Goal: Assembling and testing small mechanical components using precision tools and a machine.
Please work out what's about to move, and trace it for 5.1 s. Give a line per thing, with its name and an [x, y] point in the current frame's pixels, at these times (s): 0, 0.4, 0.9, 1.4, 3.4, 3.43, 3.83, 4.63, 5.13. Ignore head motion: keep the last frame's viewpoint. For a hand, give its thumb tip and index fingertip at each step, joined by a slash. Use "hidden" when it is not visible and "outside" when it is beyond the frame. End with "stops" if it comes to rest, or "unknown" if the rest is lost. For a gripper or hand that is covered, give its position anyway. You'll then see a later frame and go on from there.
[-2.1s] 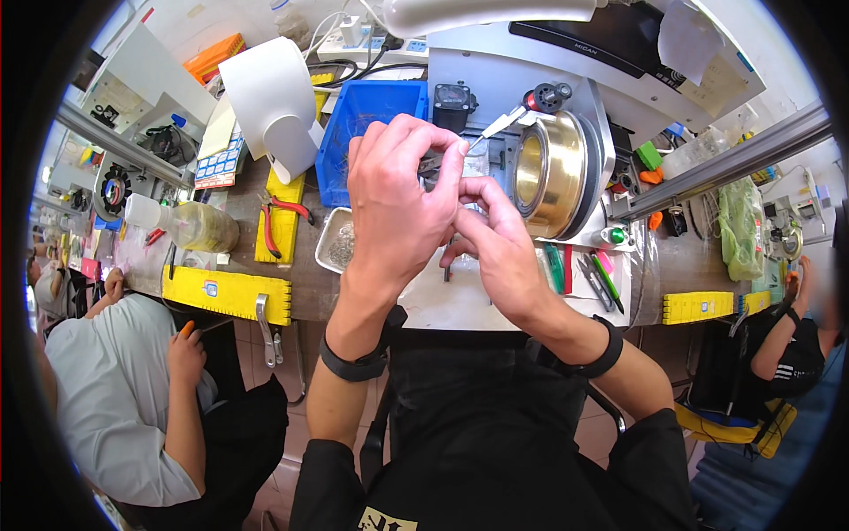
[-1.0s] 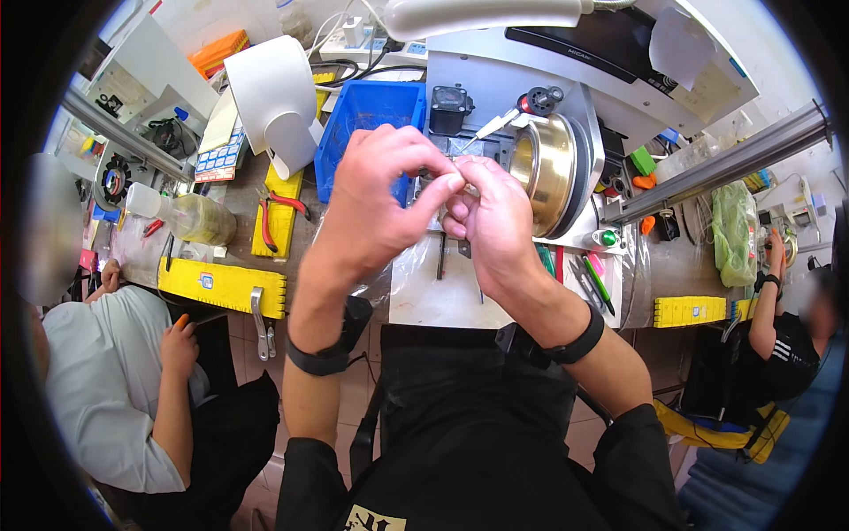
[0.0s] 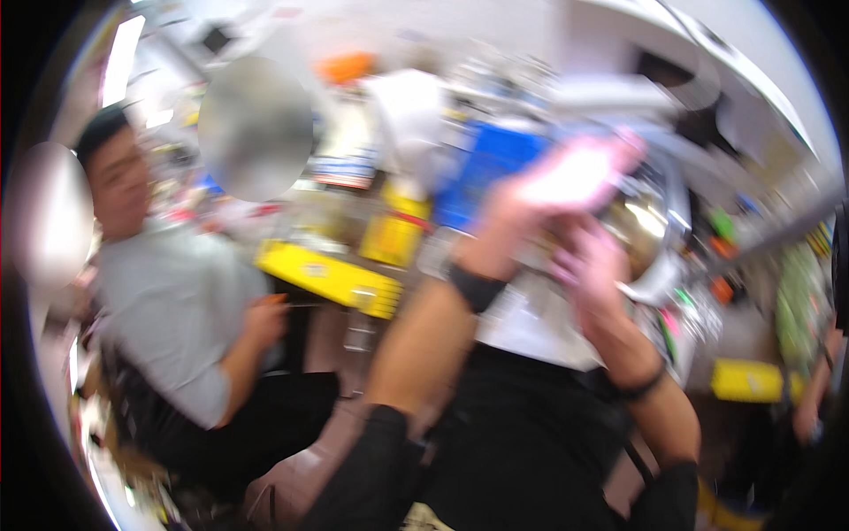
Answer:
small metal fishing hook: hidden hidden hidden hidden hidden hidden hidden [462, 253] [547, 254]
left hand: [632, 144]/[622, 149] [643, 142]/[637, 157] [634, 135]/[635, 158] [647, 142]/[642, 163] [461, 256]/[459, 254] [463, 256]/[461, 253] [463, 266]/[461, 257] [462, 256]/[457, 251] [535, 257]/[537, 248]
right hand: [566, 222]/[555, 211] [576, 228]/[571, 215] [571, 214]/[566, 219] [571, 214]/[564, 215] [525, 242]/[529, 236] [528, 241]/[532, 235] [527, 240]/[530, 233] [536, 249]/[540, 238] [554, 263]/[536, 264]

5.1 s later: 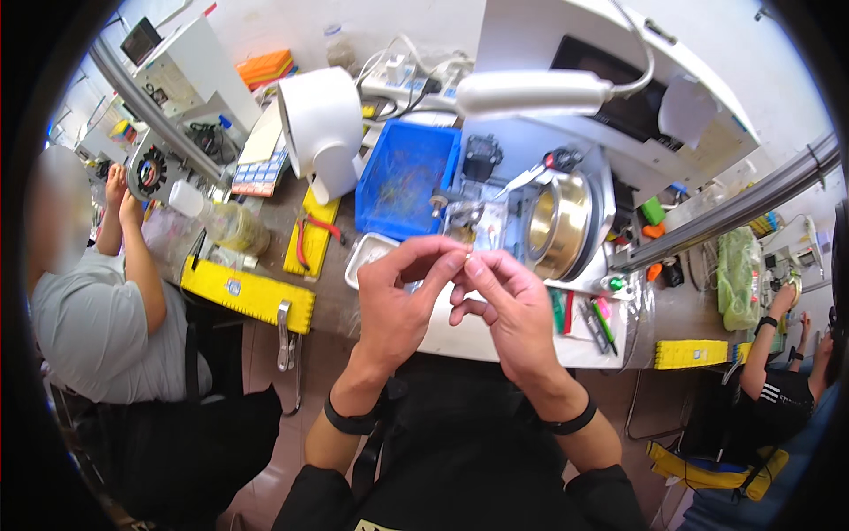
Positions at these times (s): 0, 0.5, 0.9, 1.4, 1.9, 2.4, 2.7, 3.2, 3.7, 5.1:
small metal fishing hook: [468, 254] hidden hidden hidden hidden hidden [541, 259] hidden hidden hidden
thin fishing line: [467, 232] [475, 218] [503, 231] [502, 228] [506, 243] hidden hidden hidden hidden hidden
left hand: [456, 258]/[458, 248] [444, 198]/[441, 184] [503, 209]/[486, 195] [501, 196]/[484, 188] [499, 210]/[484, 206] [539, 279]/[539, 242] [526, 275]/[529, 254] [516, 209]/[514, 204] [554, 279]/[547, 268] [522, 227]/[520, 227]
right hand: [476, 262]/[458, 264] [501, 246]/[491, 258] [497, 264]/[490, 273] [494, 275]/[488, 284] [501, 285]/[496, 290] [533, 276]/[519, 278] [555, 261]/[537, 264] [405, 406]/[428, 363] [373, 395]/[372, 385] [371, 398]/[368, 383]

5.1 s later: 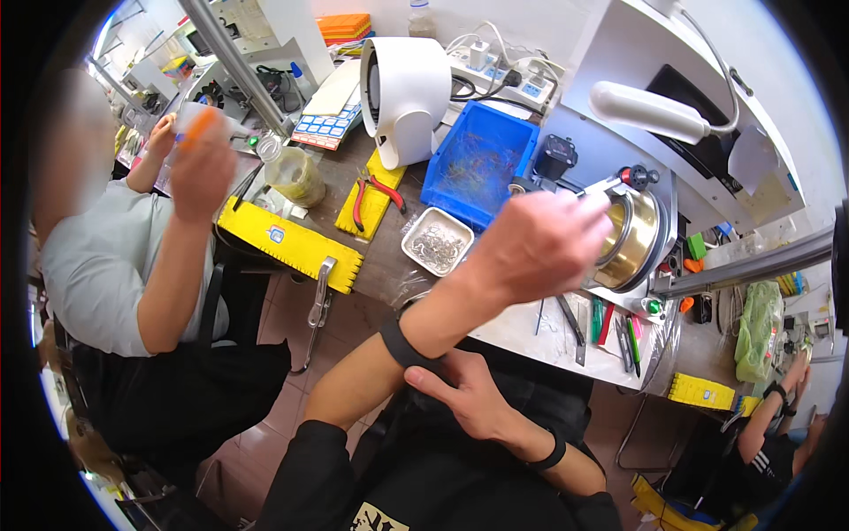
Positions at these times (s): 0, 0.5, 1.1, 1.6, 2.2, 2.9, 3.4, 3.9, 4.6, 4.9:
small metal fishing hook: hidden hidden [634, 440] [559, 270] [567, 278] [578, 302] [558, 264] [565, 208] stops
thin fishing line: hidden hidden hidden hidden hidden [567, 240] [559, 221] hidden hidden hidden
left hand: [593, 233]/[592, 231] [620, 393]/[612, 380] [602, 462]/[627, 445] [553, 271]/[550, 262] [553, 284]/[560, 273] [564, 211]/[548, 193] [556, 190]/[549, 187] [494, 187]/[487, 183] [521, 235]/[513, 229] [521, 232]/[513, 229]
right hand: [409, 373]/[403, 357] [651, 371]/[615, 374] [500, 373]/[490, 361] [551, 282]/[534, 271] [579, 284]/[560, 281] [581, 309]/[574, 303] [562, 267]/[549, 266] [572, 207]/[564, 212] stops

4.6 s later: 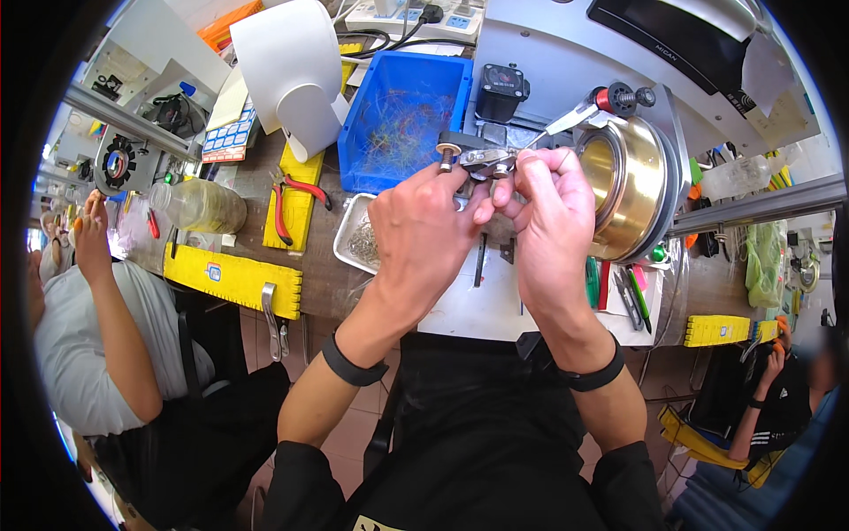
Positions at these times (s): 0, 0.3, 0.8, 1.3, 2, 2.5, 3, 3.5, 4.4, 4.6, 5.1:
left hand: [475, 200]/[462, 194] [473, 196]/[462, 195] [491, 199]/[476, 203] [491, 193]/[470, 194] [474, 194]/[466, 191] [470, 196]/[462, 196] [482, 190]/[462, 198] [471, 194]/[460, 191] [598, 401]/[593, 358] [625, 406]/[628, 373] [647, 374]/[659, 362]
right hand: [527, 152]/[525, 161] [536, 155]/[524, 163] [542, 163]/[532, 166] [529, 155]/[525, 161] [541, 158]/[528, 159] [531, 159]/[524, 162] [521, 153]/[520, 161] [533, 179]/[516, 175] [674, 357]/[674, 345] [716, 369]/[719, 365] [692, 349]/[694, 346]

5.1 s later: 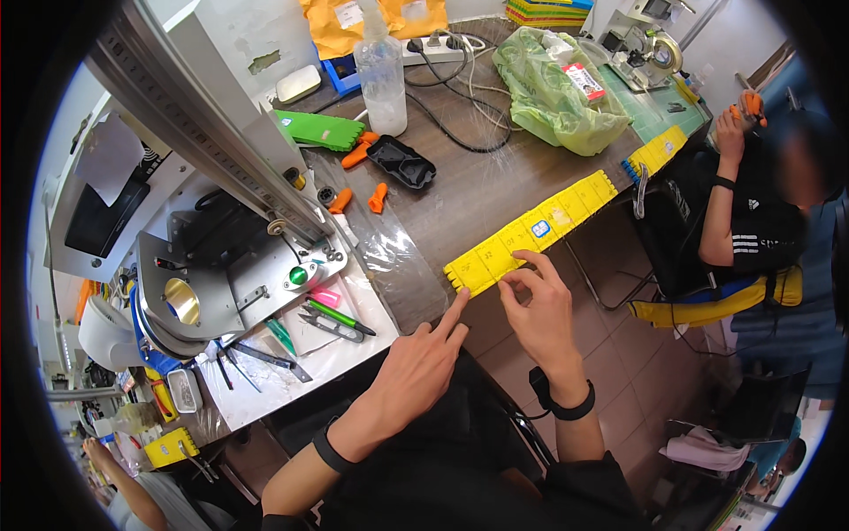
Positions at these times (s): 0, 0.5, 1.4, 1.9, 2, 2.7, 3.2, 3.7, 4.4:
thin fishing line: [491, 277] [486, 284] [285, 393] [239, 399] [238, 392] hidden hidden hidden hidden
left hand: [449, 359]/[452, 339] [451, 363]/[451, 346] [287, 400]/[278, 393] [235, 406]/[229, 389] [248, 422]/[244, 380] [191, 405]/[194, 404] [200, 399]/[203, 396] [194, 399]/[196, 396] [199, 382]/[202, 383]
right hand: [505, 287]/[508, 279] [502, 285]/[509, 276] [291, 405]/[287, 391] [249, 405]/[245, 395] [243, 394]/[241, 389] unknown

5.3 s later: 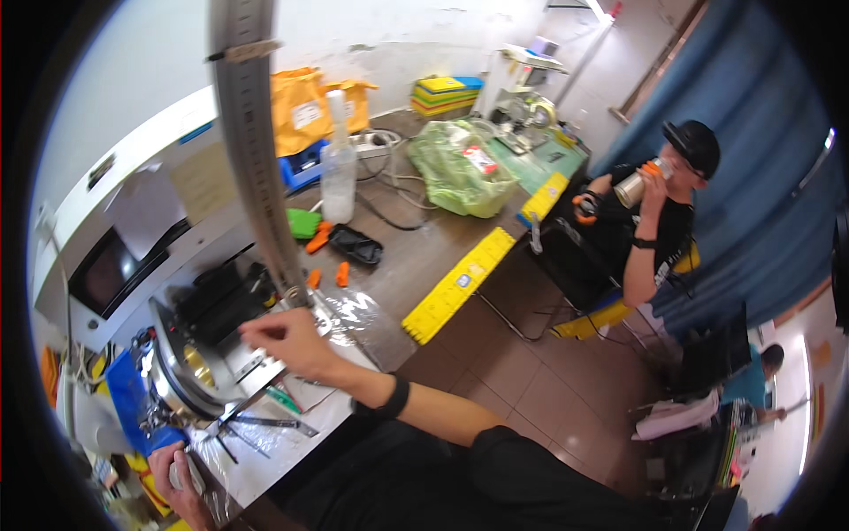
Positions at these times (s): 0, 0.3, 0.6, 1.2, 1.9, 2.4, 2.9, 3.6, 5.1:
left hand: [175, 453]/[178, 450] [174, 400]/[171, 380] [183, 384]/[183, 368] [157, 445]/[143, 428] [174, 421]/[169, 411] [189, 418]/[181, 417] [189, 421]/[181, 418] [188, 421]/[179, 417] [138, 430]/[134, 424]
right hand: [246, 334]/[243, 329] [200, 379]/[196, 370] [202, 375]/[196, 366] [247, 353]/[241, 351] [239, 412]/[241, 426] [167, 398]/[170, 399] [166, 390]/[169, 392] [167, 392]/[170, 395] [184, 405]/[183, 406]

